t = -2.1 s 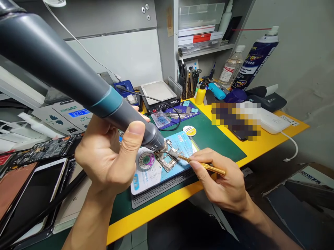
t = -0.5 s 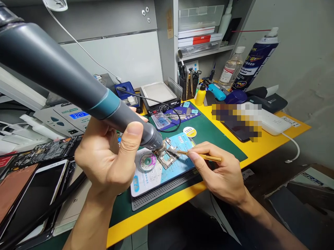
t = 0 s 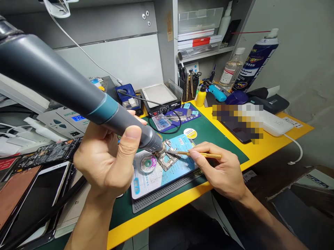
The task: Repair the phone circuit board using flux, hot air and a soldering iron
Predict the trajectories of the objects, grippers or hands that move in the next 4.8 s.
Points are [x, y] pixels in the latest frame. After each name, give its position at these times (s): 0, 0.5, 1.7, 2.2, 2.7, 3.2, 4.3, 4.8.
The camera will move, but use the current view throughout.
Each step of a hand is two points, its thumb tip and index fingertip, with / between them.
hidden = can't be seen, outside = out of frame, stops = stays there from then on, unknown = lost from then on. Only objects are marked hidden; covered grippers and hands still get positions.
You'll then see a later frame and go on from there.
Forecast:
grey hot air gun with teal band: [94, 104] [92, 103] [96, 107] [100, 108] [98, 107] [106, 110] [88, 103] [93, 107]
gold-handled scraper knife: [197, 154] [200, 152] [202, 158] [201, 158] [202, 161] [196, 160] stops
left hand: [137, 129]/[134, 113] [138, 130]/[135, 113] [138, 133]/[135, 115] [142, 133]/[141, 116] [142, 131]/[141, 117] [137, 133]/[139, 119] [132, 129]/[131, 114] [135, 131]/[134, 117]
right hand: [192, 153]/[190, 157] [194, 151]/[193, 157] [197, 158]/[195, 163] [196, 157]/[196, 163] [196, 162]/[192, 162] [195, 158]/[194, 164] [195, 158]/[194, 163] [193, 160]/[191, 163]

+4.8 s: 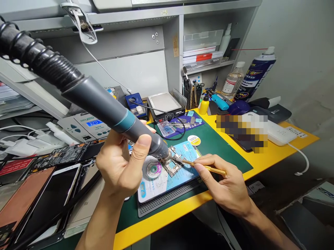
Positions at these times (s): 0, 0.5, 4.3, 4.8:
grey hot air gun with teal band: [117, 117] [106, 114] hidden hidden
gold-handled scraper knife: [202, 167] [213, 160] hidden hidden
left hand: [149, 137]/[147, 125] [140, 135]/[139, 122] unknown
right hand: [198, 166]/[196, 168] [209, 158]/[206, 162] unknown

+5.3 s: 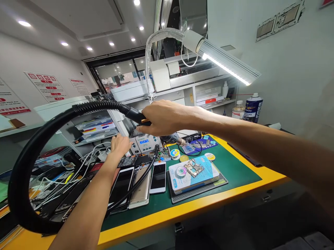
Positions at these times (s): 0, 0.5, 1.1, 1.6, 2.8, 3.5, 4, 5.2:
grey hot air gun with teal band: [154, 126] [154, 126] [157, 127] [156, 136] [166, 140] [167, 142] stops
gold-handled scraper knife: hidden hidden hidden [217, 139] [214, 170] [210, 175] [206, 177] [213, 163]
right hand: [139, 129]/[152, 129] [141, 130]/[154, 130] [146, 132]/[156, 130] [217, 122]/[214, 137] [214, 173]/[208, 169] [213, 181]/[206, 175] [212, 187]/[205, 179] [211, 160]/[210, 164]

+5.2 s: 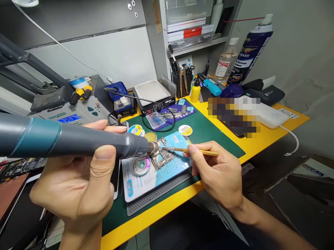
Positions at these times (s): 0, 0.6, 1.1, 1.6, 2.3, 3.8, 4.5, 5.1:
grey hot air gun with teal band: [65, 140] [63, 134] [64, 132] [61, 132] [56, 132] [65, 130] [27, 135] hidden
gold-handled scraper knife: [192, 151] [190, 150] [190, 148] [189, 150] [188, 151] [224, 154] [186, 143] [188, 148]
left hand: [116, 143]/[101, 123] [110, 138]/[107, 121] [110, 137]/[105, 120] [113, 138]/[102, 120] [112, 137]/[103, 119] [113, 146]/[106, 123] [94, 149]/[89, 125] [86, 157]/[81, 131]
right hand: [190, 147]/[188, 152] [188, 145]/[187, 151] [186, 142]/[187, 151] [187, 146]/[185, 153] [186, 149]/[182, 152] [227, 149]/[216, 154] [184, 139]/[183, 145] [183, 141]/[189, 150]

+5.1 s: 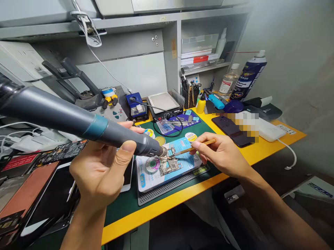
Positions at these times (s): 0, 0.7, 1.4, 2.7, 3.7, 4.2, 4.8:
grey hot air gun with teal band: [90, 125] [102, 125] [109, 125] [106, 125] [103, 126] [102, 126] [106, 126]
gold-handled scraper knife: [194, 148] [193, 142] [193, 141] [194, 144] [198, 143] [198, 147] [200, 147]
left hand: [131, 142]/[131, 126] [139, 140]/[135, 125] [141, 139]/[136, 123] [141, 140]/[138, 125] [141, 140]/[137, 124] [136, 140]/[134, 125] [143, 141]/[140, 125]
right hand: [190, 142]/[194, 151] [189, 134]/[196, 144] [189, 134]/[196, 143] [193, 145]/[194, 147] [197, 143]/[199, 146] [197, 147]/[198, 150] [199, 147]/[200, 150]

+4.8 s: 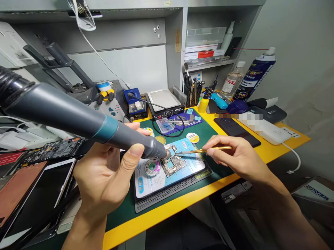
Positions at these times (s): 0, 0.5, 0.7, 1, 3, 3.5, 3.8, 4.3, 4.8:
gold-handled scraper knife: [205, 150] [207, 150] [207, 149] [209, 150] [241, 153] [235, 145] [227, 142] [218, 140] [214, 142]
left hand: [143, 145]/[140, 126] [142, 145]/[137, 126] [142, 145]/[137, 127] [146, 143]/[142, 125] outside outside [27, 13]/[4, 7] [160, 182]/[161, 160] [155, 170]/[153, 152]
right hand: [204, 150]/[204, 153] [206, 150]/[205, 153] [206, 149]/[205, 152] [209, 150]/[208, 152] [247, 156]/[233, 147] [238, 146]/[229, 141] [231, 136]/[223, 139] [220, 133]/[213, 137] [216, 135]/[211, 138]

